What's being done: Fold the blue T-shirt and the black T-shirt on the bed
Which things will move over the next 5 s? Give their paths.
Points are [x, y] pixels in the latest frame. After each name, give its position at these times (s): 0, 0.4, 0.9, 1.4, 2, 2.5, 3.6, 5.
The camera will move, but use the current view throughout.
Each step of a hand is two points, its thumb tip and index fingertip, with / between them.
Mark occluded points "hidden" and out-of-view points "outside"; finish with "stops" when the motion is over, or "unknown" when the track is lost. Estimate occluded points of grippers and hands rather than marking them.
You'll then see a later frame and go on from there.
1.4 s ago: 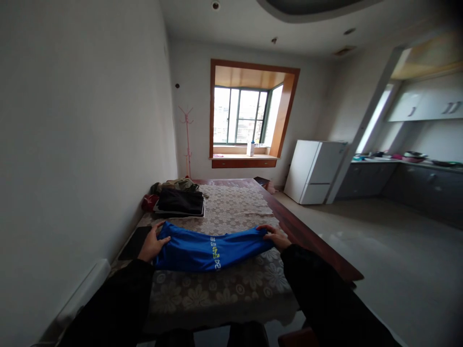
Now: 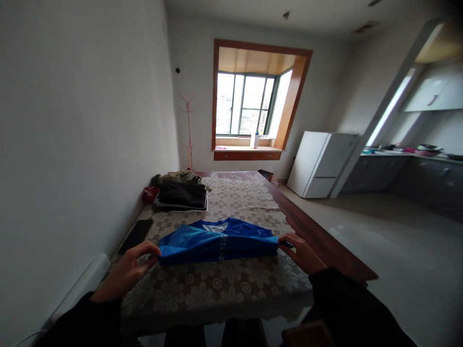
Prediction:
blue marathon T-shirt: [218, 242] [222, 273] [225, 274] [226, 284] [222, 278] [221, 277] [229, 249] [226, 254]
left hand: [160, 257]/[160, 257] [160, 295]/[165, 289] [191, 246]/[189, 240] [155, 304]/[156, 301] [160, 310]/[165, 296] [176, 236]/[175, 232] [179, 190]/[175, 189] [202, 211]/[199, 207]
right hand: [279, 246]/[278, 246] [293, 291]/[293, 291] [292, 294]/[289, 294] [327, 315]/[321, 310] [286, 290]/[282, 290] [256, 228]/[255, 223] [287, 195]/[284, 193] [241, 216]/[238, 208]

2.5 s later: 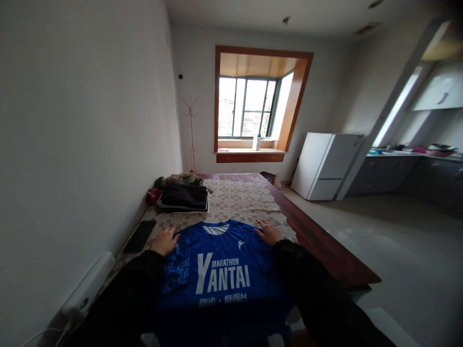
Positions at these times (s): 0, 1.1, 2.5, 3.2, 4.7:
blue marathon T-shirt: [221, 278] [227, 249] [226, 256] [226, 253] [227, 265]
left hand: [178, 237]/[177, 233] [179, 192]/[176, 191] [203, 212]/[200, 209] [212, 218]/[213, 211] [199, 233]/[197, 223]
right hand: [256, 230]/[255, 225] [283, 196]/[281, 195] [241, 218]/[239, 210] [239, 219]/[237, 210] [252, 231]/[249, 223]

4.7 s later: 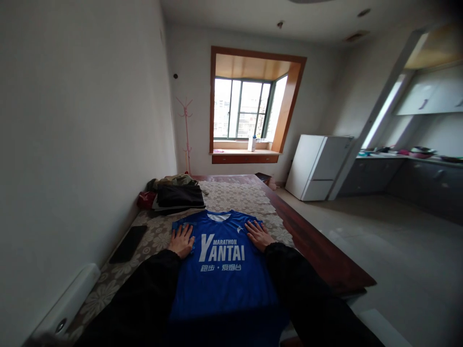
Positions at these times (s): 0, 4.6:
blue marathon T-shirt: [223, 270] [225, 296]
left hand: [193, 237]/[191, 227] [146, 245]/[148, 243]
right hand: [248, 233]/[245, 225] [315, 244]/[313, 243]

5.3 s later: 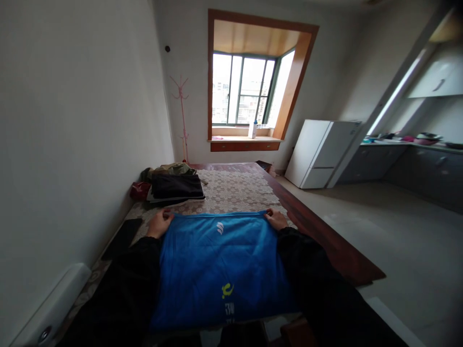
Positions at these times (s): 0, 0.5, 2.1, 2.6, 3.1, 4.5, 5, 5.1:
blue marathon T-shirt: [221, 267] [221, 267] [226, 281] [229, 287] [222, 252] stops
left hand: [173, 215]/[170, 212] [137, 327]/[130, 328] unknown
right hand: [265, 214]/[265, 212] [317, 304]/[317, 305] [329, 334]/[326, 329] unknown

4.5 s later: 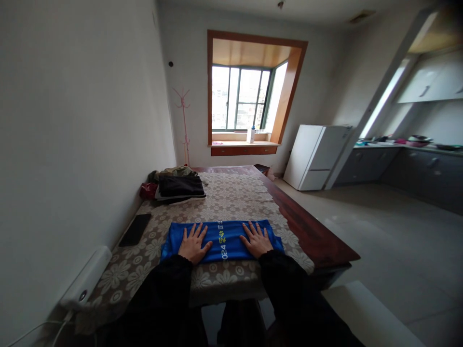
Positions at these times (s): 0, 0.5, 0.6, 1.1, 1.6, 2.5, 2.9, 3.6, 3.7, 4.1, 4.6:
left hand: [210, 243]/[207, 228] [199, 240]/[196, 227] [206, 240]/[204, 227] [220, 241]/[219, 226] [197, 237]/[194, 225] [194, 238]/[191, 225] [195, 239]/[191, 226] [220, 241]/[219, 228] stops
right hand: [241, 238]/[243, 225] [252, 237]/[256, 226] [245, 236]/[247, 224] [225, 238]/[226, 225] [253, 234]/[256, 223] [250, 235]/[257, 225] [247, 234]/[252, 223] [223, 240]/[226, 227] [224, 240]/[226, 227] unknown

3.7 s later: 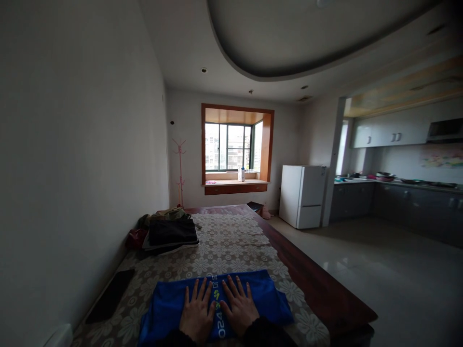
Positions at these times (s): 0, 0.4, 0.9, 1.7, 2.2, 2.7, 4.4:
blue marathon T-shirt: [217, 306] [216, 304] [216, 302] [215, 302] [216, 300] [218, 306] [208, 299]
left hand: [213, 303]/[212, 284] [214, 302]/[212, 283] [214, 304]/[212, 283] [215, 303]/[213, 284] [210, 306]/[210, 287] [143, 337]/[137, 339] [231, 295]/[232, 284]

